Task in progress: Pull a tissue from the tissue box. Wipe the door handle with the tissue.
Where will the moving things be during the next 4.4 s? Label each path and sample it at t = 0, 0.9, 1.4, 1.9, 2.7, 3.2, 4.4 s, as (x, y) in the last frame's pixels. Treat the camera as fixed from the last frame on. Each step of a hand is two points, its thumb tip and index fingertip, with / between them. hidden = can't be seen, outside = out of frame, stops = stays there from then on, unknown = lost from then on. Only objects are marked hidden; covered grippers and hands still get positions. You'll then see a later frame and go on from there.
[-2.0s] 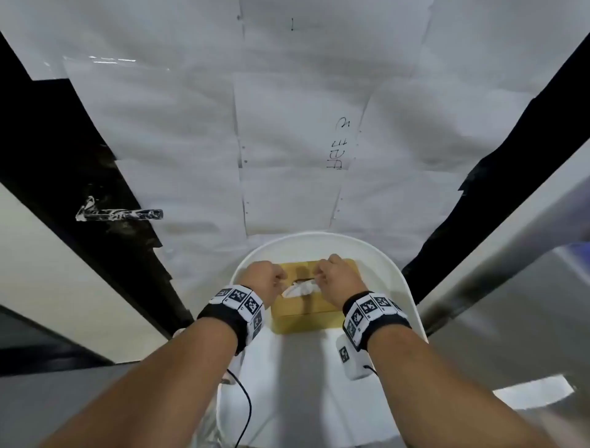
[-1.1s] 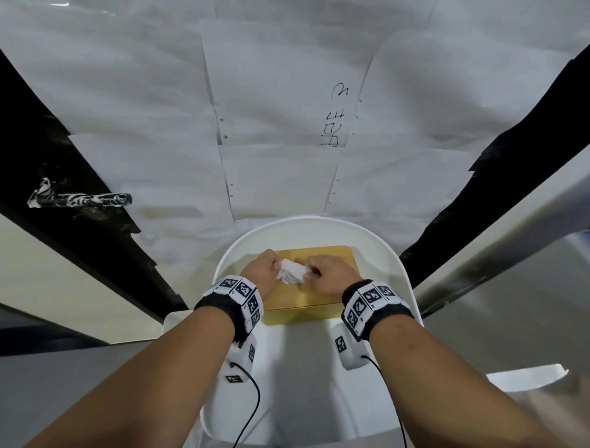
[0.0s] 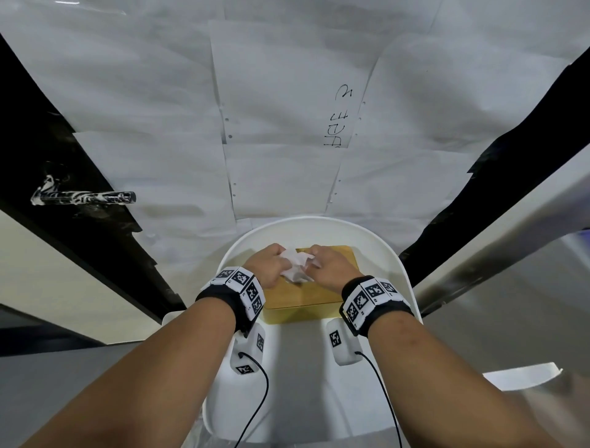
white tissue: (297, 265) (249, 259) (179, 262) (61, 256) outside outside (68, 194)
left hand: (286, 262)/(287, 262) (221, 255)/(223, 264) (142, 255)/(146, 276) (7, 236)/(7, 267) outside outside outside
right hand: (305, 261)/(307, 261) (275, 247)/(270, 252) (209, 243)/(206, 255) (97, 236)/(115, 234) (13, 184)/(27, 187) (15, 158)/(19, 165) (94, 155)/(89, 160)

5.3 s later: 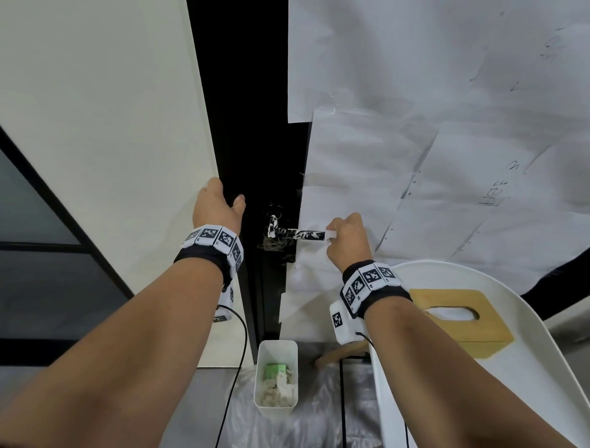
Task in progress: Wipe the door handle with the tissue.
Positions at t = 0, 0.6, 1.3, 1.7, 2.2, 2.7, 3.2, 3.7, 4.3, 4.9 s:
white tissue: (329, 237) (324, 238) (329, 235) (324, 237) (325, 235) (325, 265) (319, 260) (314, 251) (329, 227) (312, 235)
right hand: (338, 242)/(329, 230) (331, 244)/(326, 229) (340, 237)/(334, 228) (337, 241)/(330, 234) (336, 240)/(331, 232) (345, 262)/(332, 247) (337, 253)/(332, 246) (322, 249)/(327, 240) (339, 225)/(333, 218) (322, 242)/(316, 227)

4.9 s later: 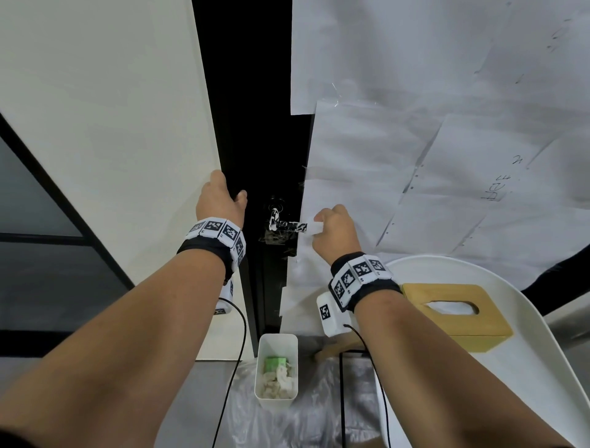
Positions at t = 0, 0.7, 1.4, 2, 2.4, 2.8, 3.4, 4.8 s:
white tissue: (314, 228) (307, 226) (312, 228) (293, 233) (312, 218) (302, 227) (303, 228) (294, 220)
right hand: (324, 235)/(318, 221) (317, 227)/(313, 218) (331, 224)/(317, 213) (307, 235)/(291, 225) (329, 214)/(312, 204) (310, 232)/(307, 221) (320, 229)/(308, 219) (307, 213)/(295, 211)

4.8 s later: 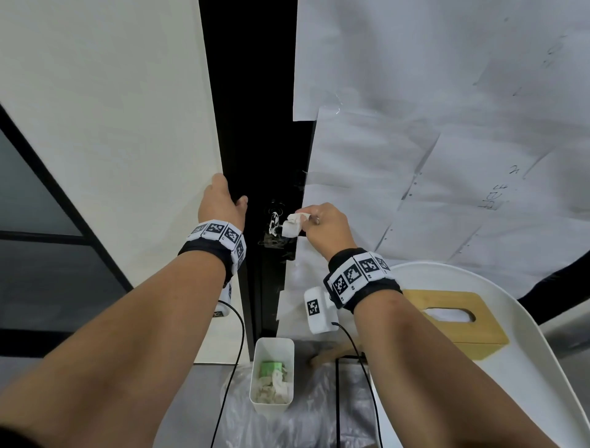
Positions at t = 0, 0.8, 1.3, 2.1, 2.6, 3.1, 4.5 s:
white tissue: (294, 224) (282, 216) (288, 211) (282, 236) (274, 238) (302, 219) (292, 224)
left hand: (241, 196)/(227, 192) (246, 208)/(248, 204) (248, 227)/(246, 231) (270, 228)/(267, 229) (264, 214)/(266, 222) (248, 205)/(238, 201) (242, 200)/(232, 202)
right hand: (307, 218)/(295, 215) (296, 209)/(290, 209) (320, 188)/(315, 191) (294, 198)/(288, 196) (286, 224)/(288, 231) (305, 204)/(311, 213) (300, 232)/(292, 227)

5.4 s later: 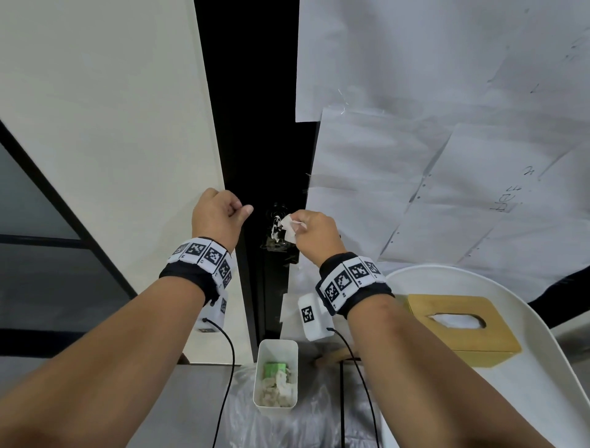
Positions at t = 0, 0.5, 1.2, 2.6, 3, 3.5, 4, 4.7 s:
white tissue: (289, 228) (273, 234) (263, 232) (284, 227) (284, 227) (284, 222) (284, 221) (287, 218)
left hand: (248, 204)/(239, 207) (260, 226)/(262, 207) (257, 221)/(256, 219) (275, 227)/(268, 218) (284, 224)/(271, 225) (278, 216)/(273, 221) (288, 221)/(276, 220) (278, 216)/(279, 213)
right hand: (297, 224)/(289, 217) (281, 223)/(272, 222) (299, 227)/(288, 234) (304, 235)/(305, 229) stops

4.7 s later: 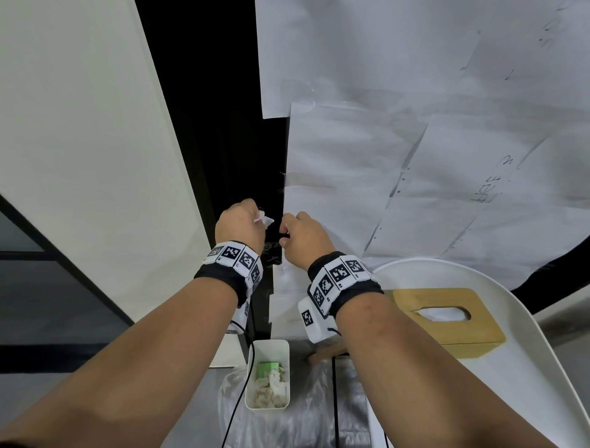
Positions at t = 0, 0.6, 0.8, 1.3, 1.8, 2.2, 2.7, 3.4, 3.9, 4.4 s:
white tissue: (264, 220) (262, 225) (265, 224) (264, 221) (253, 220) (254, 225) (245, 241) (267, 228) (264, 228) (261, 233)
left hand: (254, 218)/(256, 215) (251, 218)/(249, 214) (255, 214)/(253, 217) (254, 212)/(252, 216) (252, 218)/(248, 216) (252, 220)/(247, 219) (240, 234)/(236, 230) (254, 218)/(259, 215) (258, 218)/(256, 220) (254, 230)/(250, 231)

